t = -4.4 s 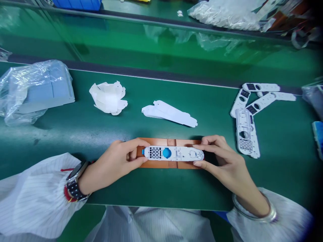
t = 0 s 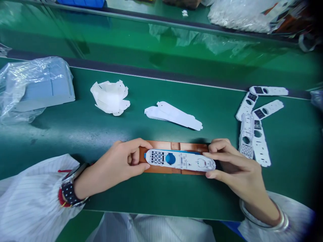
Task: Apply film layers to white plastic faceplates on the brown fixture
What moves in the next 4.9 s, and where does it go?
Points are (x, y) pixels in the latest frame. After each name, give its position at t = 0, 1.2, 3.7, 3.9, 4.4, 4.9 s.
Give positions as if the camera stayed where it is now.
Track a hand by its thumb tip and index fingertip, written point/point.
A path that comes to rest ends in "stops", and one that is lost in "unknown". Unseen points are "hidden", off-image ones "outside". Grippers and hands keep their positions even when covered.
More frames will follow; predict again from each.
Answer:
white plastic faceplate: (180, 161) hidden (178, 159) (167, 155) (165, 157) (170, 158)

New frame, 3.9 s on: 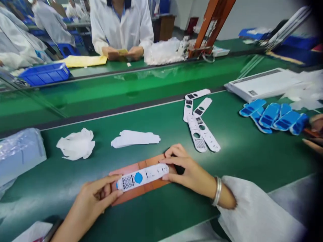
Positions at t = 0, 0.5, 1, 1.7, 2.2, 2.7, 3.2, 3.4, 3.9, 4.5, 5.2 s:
white plastic faceplate: (144, 177) (144, 180) (145, 179) (144, 177) (153, 228) outside hidden hidden hidden hidden hidden
blue adhesive film: (139, 177) (139, 178) (139, 179) (138, 178) (153, 219) hidden hidden hidden hidden hidden hidden
blue adhesive film: hidden hidden hidden hidden hidden hidden (142, 137) (143, 136) (137, 135) (143, 180) (140, 179)
white film backing liner: hidden hidden hidden hidden hidden hidden (143, 136) (144, 135) (139, 134) (145, 178) (143, 177)
left hand: (121, 190)/(123, 180) (121, 191)/(122, 180) (123, 192)/(125, 179) (122, 186)/(128, 176) outside/(136, 231) unknown
right hand: (162, 176)/(157, 164) (164, 175)/(158, 163) (164, 173)/(159, 166) (163, 173)/(158, 165) (177, 213)/(178, 220) (155, 150)/(151, 143) (151, 141)/(149, 131) (152, 141)/(151, 130) (152, 142)/(149, 131) (159, 179)/(152, 172) (158, 176)/(150, 169)

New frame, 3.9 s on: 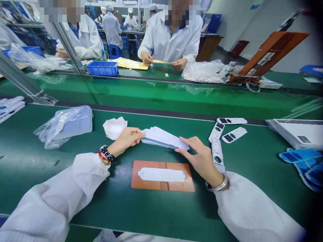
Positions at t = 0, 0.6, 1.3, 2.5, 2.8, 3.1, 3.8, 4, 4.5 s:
blue adhesive film: (168, 138) (164, 177) stops
white film backing liner: (168, 138) (164, 177) (162, 175) (167, 175) (165, 176) (165, 176) (163, 176) (159, 175) (166, 177)
left hand: (146, 134)/(140, 140) (147, 137)/(139, 139) (147, 172)/(140, 170) (139, 170)/(134, 163) (138, 170)/(133, 166) (139, 172)/(134, 166) (138, 174)/(135, 166) (135, 172)/(134, 166) (133, 170)/(135, 167)
right hand: (178, 148)/(177, 138) (178, 183)/(173, 174) (175, 180)/(169, 171) (135, 175)/(137, 173) (141, 171)/(140, 176) (144, 172)/(140, 178) (139, 178)/(135, 174) (135, 186)/(135, 176) (140, 171)/(142, 175)

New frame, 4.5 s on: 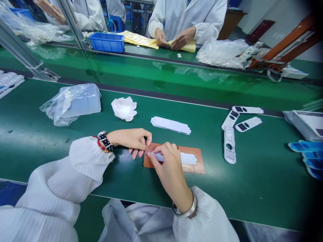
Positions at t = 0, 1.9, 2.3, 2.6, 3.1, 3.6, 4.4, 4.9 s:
white plastic faceplate: (230, 145) (230, 145) (230, 145) (230, 144) (230, 144) (230, 144) (190, 158) (180, 175)
white film backing liner: (182, 158) (252, 170) (293, 129) (150, 95) (126, 108) stops
left hand: (147, 150)/(148, 148) (155, 152)/(147, 147) (154, 153)/(148, 147) (153, 155)/(148, 146) (152, 155)/(148, 146) (152, 152)/(148, 146) (182, 166)/(173, 178) (163, 179)/(158, 184)
right hand: (152, 152)/(155, 156) (285, 180)/(286, 187) (274, 146)/(273, 142) (154, 112)/(149, 117) (133, 112)/(136, 117) (228, 121)/(234, 125) (212, 146)/(216, 145) (200, 182)/(201, 169)

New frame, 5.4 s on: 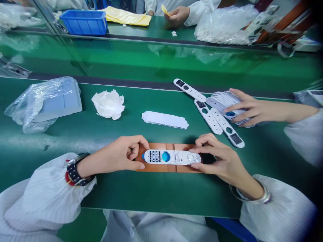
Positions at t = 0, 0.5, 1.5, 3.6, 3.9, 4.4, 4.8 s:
white plastic faceplate: (173, 157) (172, 157) (170, 157) outside outside hidden hidden
blue adhesive film: hidden hidden hidden (171, 118) (171, 156) (169, 158) (168, 158)
white film backing liner: hidden hidden hidden (172, 119) (171, 157) stops
left hand: (148, 166)/(148, 152) (149, 163)/(152, 153) (150, 161)/(150, 157) (66, 115)/(79, 104) (136, 169)/(150, 154) (135, 179)/(149, 158) (134, 177)/(147, 158)
right hand: (191, 162)/(187, 153) (191, 162)/(187, 153) (190, 164)/(186, 152) (186, 130)/(183, 122) (188, 163)/(182, 154) (192, 164)/(184, 151) (195, 165)/(187, 153)

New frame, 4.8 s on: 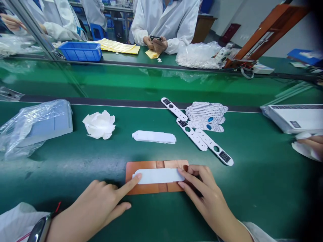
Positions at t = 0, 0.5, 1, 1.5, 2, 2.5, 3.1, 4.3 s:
blue adhesive film: (159, 176) (152, 176) (169, 175) (169, 175) (169, 175) (169, 175) (169, 175) (179, 177)
white film backing liner: (159, 176) (151, 176) (166, 175) (166, 176) (164, 175) (164, 176) (163, 176) (198, 169)
left hand: (124, 201)/(138, 178) (126, 188)/(134, 158) (126, 189)/(137, 160) (132, 174)/(141, 162) (134, 176)/(142, 164) (134, 175)/(143, 164) (133, 174)/(142, 164) (134, 175)/(140, 161)
right hand: (184, 182)/(176, 170) (150, 183)/(148, 180) (137, 177)/(136, 181) (138, 174)/(135, 182) (138, 175)/(135, 183) (139, 175)/(136, 184) (135, 183)/(129, 181) (197, 178)/(198, 184)

